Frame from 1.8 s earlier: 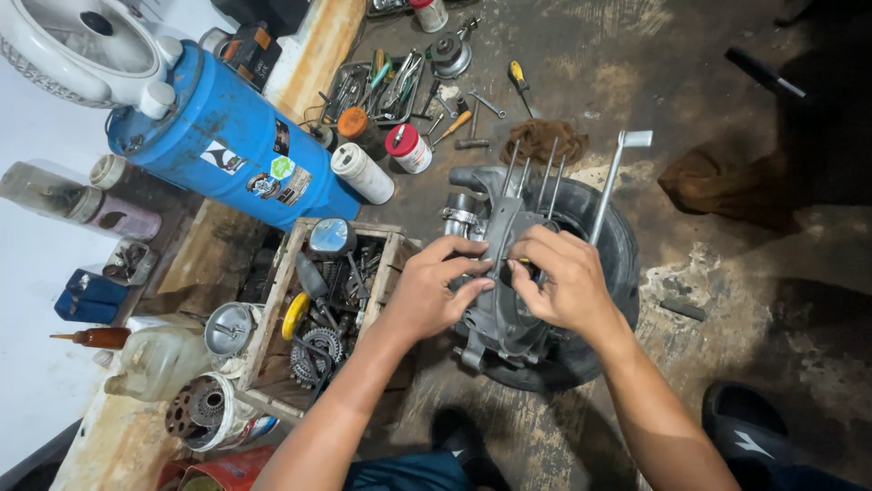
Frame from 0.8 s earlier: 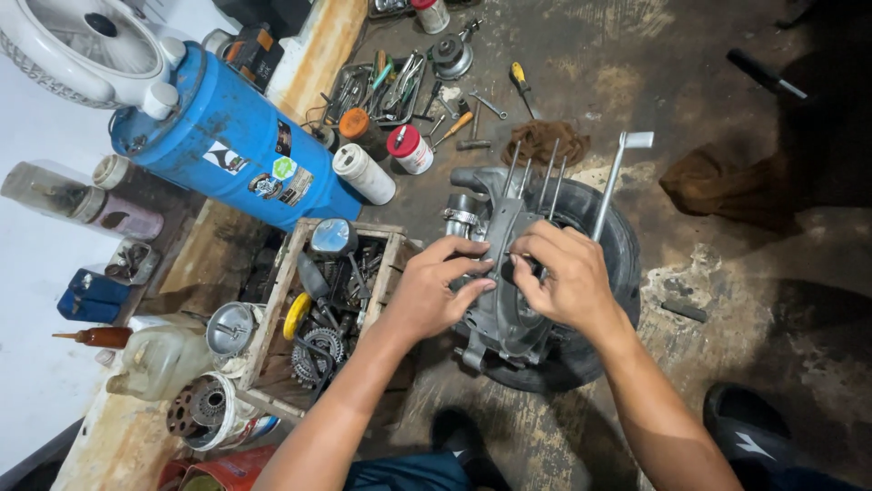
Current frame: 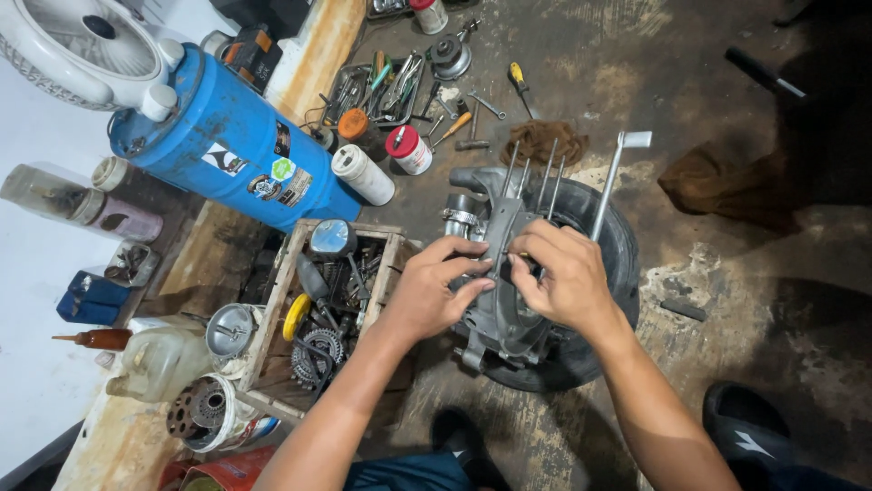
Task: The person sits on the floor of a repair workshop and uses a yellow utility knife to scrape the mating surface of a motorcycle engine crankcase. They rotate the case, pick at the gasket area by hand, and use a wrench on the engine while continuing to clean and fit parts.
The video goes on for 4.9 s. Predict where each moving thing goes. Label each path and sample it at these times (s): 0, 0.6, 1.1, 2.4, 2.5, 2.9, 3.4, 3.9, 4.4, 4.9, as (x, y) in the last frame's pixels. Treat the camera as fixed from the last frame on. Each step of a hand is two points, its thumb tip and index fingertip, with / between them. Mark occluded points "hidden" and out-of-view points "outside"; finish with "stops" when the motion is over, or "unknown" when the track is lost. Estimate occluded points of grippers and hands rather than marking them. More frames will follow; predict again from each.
left hand: (489, 287)/(489, 264) (489, 286)/(488, 264) (489, 286)/(489, 264) (495, 259)/(495, 245) (490, 270)/(497, 244) (488, 277)/(494, 244) stops

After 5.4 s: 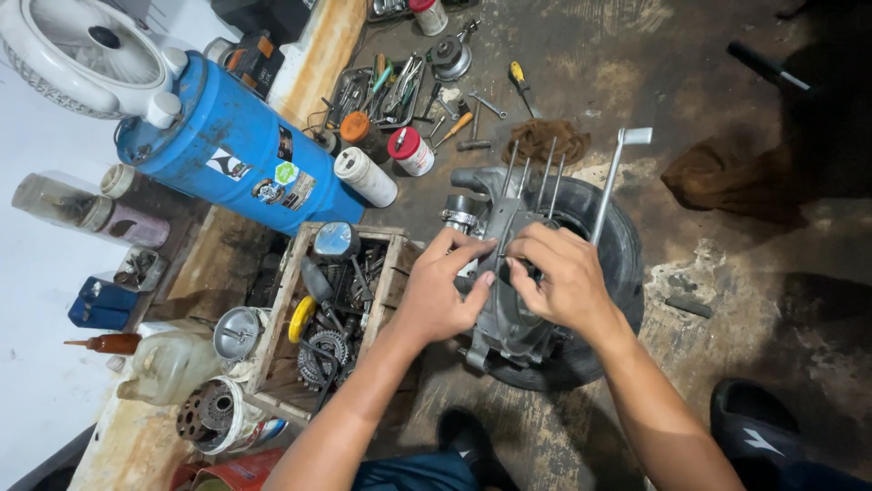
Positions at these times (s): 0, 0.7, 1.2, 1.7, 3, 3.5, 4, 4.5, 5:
yellow utility knife: (523, 261) (524, 259) (524, 261) (523, 254) (546, 248) (541, 254) (537, 314) stops
right hand: (512, 262)/(514, 251) (513, 261)/(514, 252) (512, 262)/(514, 251) (511, 259)/(513, 250) (528, 249)/(528, 241) (521, 251)/(522, 246) (510, 262)/(511, 262) stops

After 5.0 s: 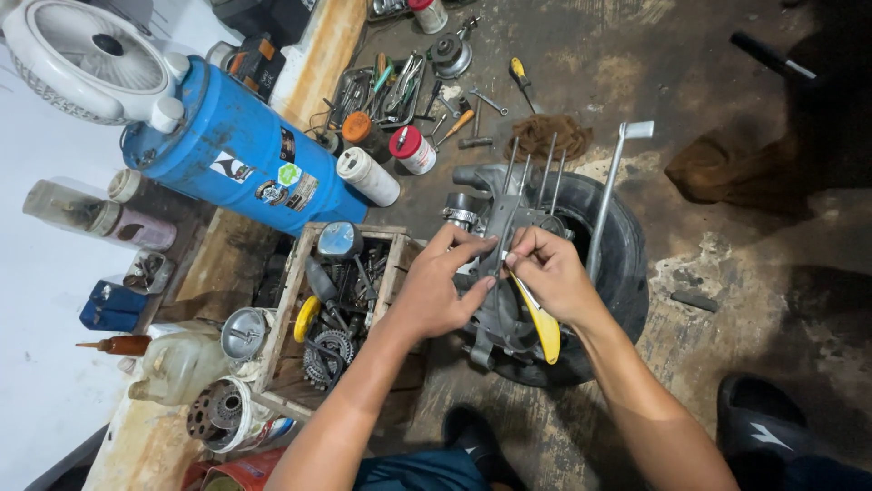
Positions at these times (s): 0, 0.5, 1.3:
yellow utility knife: (540, 318) (542, 316) (543, 246)
left hand: (489, 283)/(493, 242) (488, 283)/(493, 243) (497, 249)/(489, 244)
right hand: (510, 259)/(516, 264) (509, 257)/(518, 262) (525, 243)/(527, 239)

